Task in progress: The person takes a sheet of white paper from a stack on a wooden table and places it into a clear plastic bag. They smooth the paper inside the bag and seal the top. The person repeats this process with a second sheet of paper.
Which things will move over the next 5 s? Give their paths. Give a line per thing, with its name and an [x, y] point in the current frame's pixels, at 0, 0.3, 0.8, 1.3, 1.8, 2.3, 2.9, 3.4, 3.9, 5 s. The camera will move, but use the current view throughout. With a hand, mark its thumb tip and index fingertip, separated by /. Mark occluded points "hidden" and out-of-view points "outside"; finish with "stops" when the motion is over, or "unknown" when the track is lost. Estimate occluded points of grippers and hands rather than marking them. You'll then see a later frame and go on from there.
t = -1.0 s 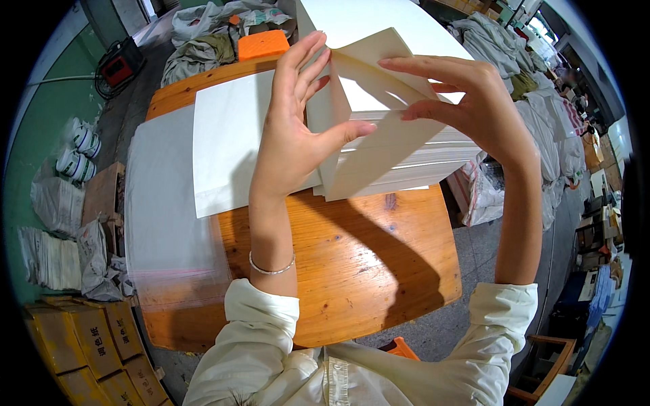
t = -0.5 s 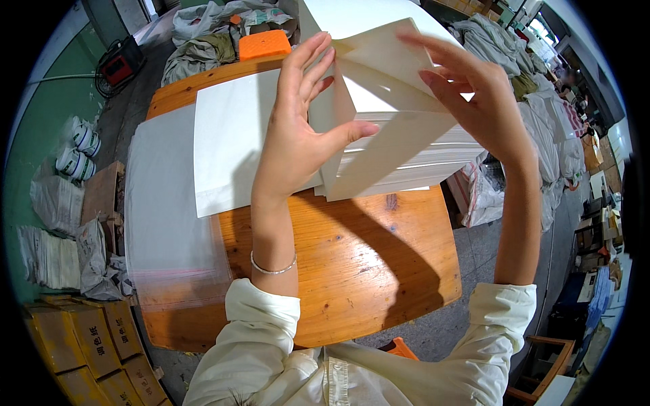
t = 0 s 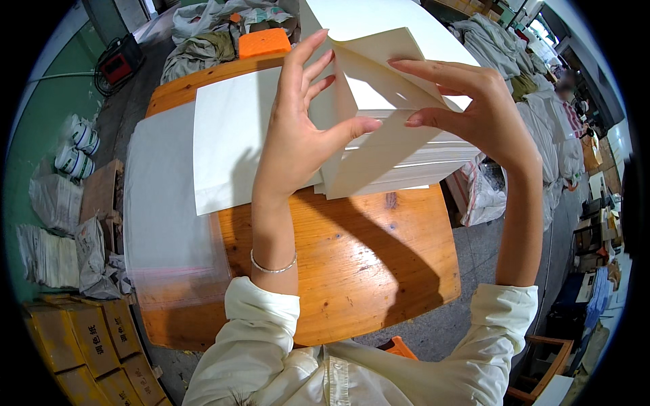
bunch of white paper sheets: [386, 35] [387, 31] [382, 31] [383, 29] [384, 31] [378, 24] [382, 30] [379, 31] [381, 30] [417, 46]
right hand: [415, 115]/[397, 68] [417, 103]/[399, 64] [425, 85]/[396, 56] [427, 85]/[407, 52] [418, 106]/[392, 65] [431, 73]/[402, 44] [421, 102]/[397, 72] [423, 96]/[394, 77] [423, 93]/[403, 69] unknown

